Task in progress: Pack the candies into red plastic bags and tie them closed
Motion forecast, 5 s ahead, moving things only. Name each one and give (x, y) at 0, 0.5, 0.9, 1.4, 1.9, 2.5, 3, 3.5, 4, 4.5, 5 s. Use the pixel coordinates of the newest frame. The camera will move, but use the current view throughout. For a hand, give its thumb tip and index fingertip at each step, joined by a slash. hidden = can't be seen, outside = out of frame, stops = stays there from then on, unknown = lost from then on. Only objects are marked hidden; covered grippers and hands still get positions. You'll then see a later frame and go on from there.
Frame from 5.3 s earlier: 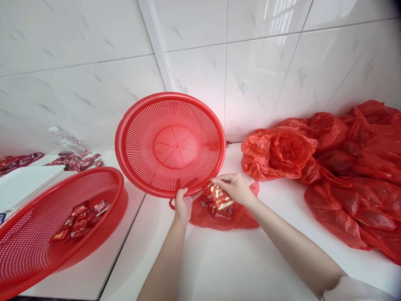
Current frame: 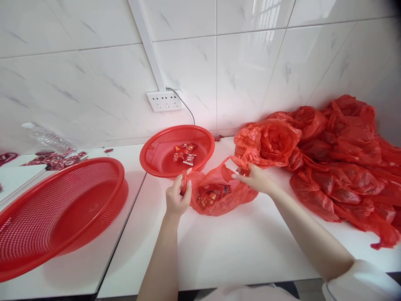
red plastic bag: (221, 191) (220, 188) (225, 189) (219, 190) (216, 189) (220, 185) (229, 171) (210, 186) (208, 186) (206, 184) (213, 191)
left hand: (190, 183)/(189, 170) (192, 185)/(197, 178) (192, 182)/(195, 175) (195, 183)/(198, 171) (184, 178)/(179, 164) (182, 179)/(181, 178) (221, 186)/(212, 174) (183, 177)/(191, 169) (182, 175)/(191, 172) (177, 174)/(186, 177) (190, 175)/(197, 184)
right hand: (235, 175)/(237, 170) (242, 173)/(237, 159) (284, 194)/(280, 183) (235, 184)/(233, 179) (241, 165)/(236, 166) (238, 146)/(243, 160) (243, 146)/(248, 154) (223, 161)/(223, 167) (227, 164)/(221, 165) (218, 178)/(210, 177) (219, 182)/(223, 185)

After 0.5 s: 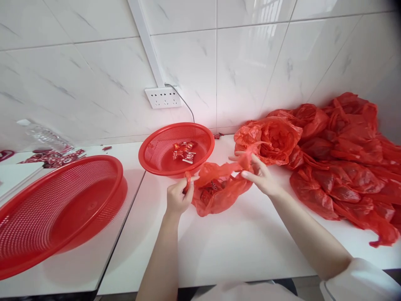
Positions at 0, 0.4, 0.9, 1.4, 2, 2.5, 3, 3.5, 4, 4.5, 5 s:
red plastic bag: (219, 187) (226, 188) (218, 189) (216, 188) (219, 183) (228, 170) (210, 187) (208, 187) (207, 186) (213, 193) (213, 193)
left hand: (191, 184)/(197, 177) (191, 181)/(194, 173) (195, 181)/(198, 169) (183, 176)/(178, 163) (182, 178)/(180, 177) (220, 185)/(212, 172) (182, 176)/(191, 167) (181, 173)/(191, 171) (176, 173)/(185, 176) (190, 173)/(197, 183) (196, 174)/(201, 180)
right hand: (242, 171)/(237, 157) (284, 192)/(280, 181) (235, 183)/(233, 178) (241, 164)/(236, 165) (238, 144)/(243, 159) (243, 144)/(248, 152) (223, 159)/(223, 165) (227, 162)/(221, 163) (218, 176)/(209, 175) (218, 181)/(223, 183) (212, 182)/(211, 178)

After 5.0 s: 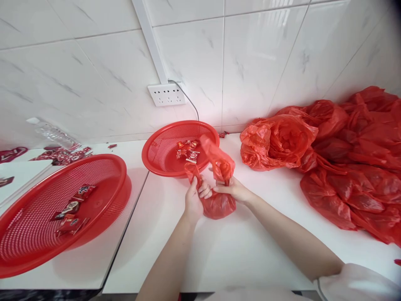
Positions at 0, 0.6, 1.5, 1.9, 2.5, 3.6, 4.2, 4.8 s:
red plastic bag: (217, 197) (224, 184) (214, 196) (210, 209) (220, 208) (218, 201) (212, 199) (210, 203)
left hand: (200, 176)/(205, 183) (215, 184)/(221, 187) (210, 181)/(212, 184) (221, 197)/(219, 198) (221, 193)/(229, 190) (222, 199)/(217, 192) (215, 193)/(213, 185) (213, 191)/(214, 189)
right hand: (217, 186)/(215, 180) (223, 172)/(224, 176) (210, 199)/(206, 183) (214, 209)/(216, 202) (224, 185)/(215, 178) (232, 193)/(210, 182) (223, 188)/(218, 192) (217, 191)/(216, 188)

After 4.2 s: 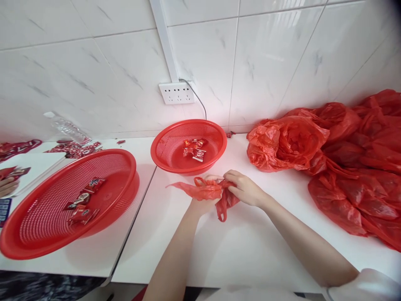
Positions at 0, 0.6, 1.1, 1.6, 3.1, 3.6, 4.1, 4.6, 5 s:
red plastic colander basket: (189, 146) (189, 146) (189, 146) (189, 146) (189, 146) (189, 146) (190, 146) (196, 152) (198, 148)
red plastic bag: (219, 196) (218, 200) (219, 199) (218, 196) (244, 191) hidden hidden hidden hidden
left hand: (223, 191)/(221, 183) (221, 188)/(222, 186) (223, 187)/(224, 190) (222, 186)/(221, 186) (207, 172)/(209, 172) (199, 170)/(203, 168) (180, 168)/(188, 173) (172, 171)/(174, 172) (203, 174)/(212, 184)
right hand: (230, 186)/(226, 190) (225, 188)/(224, 185) (232, 187)/(228, 187) (227, 182)/(224, 184) (258, 186)/(252, 187) outside (332, 142)/(327, 138) (285, 151)/(282, 149) (288, 149)/(287, 149)

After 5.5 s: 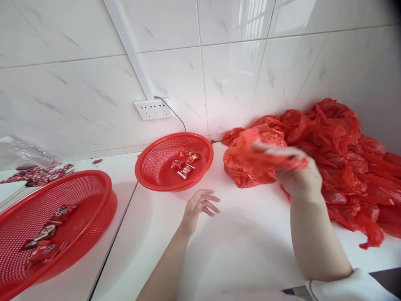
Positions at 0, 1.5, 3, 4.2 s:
red plastic colander basket: (174, 161) (174, 161) (174, 161) (186, 163)
red plastic bag: (260, 156) (202, 195) (204, 214) (198, 216)
left hand: (202, 206)/(213, 194) (191, 195)/(174, 182) (191, 220)/(192, 212) (171, 184)/(177, 184)
right hand: (285, 156)/(259, 152) (226, 186)/(222, 185) (220, 201)/(215, 201) (205, 176)/(201, 177)

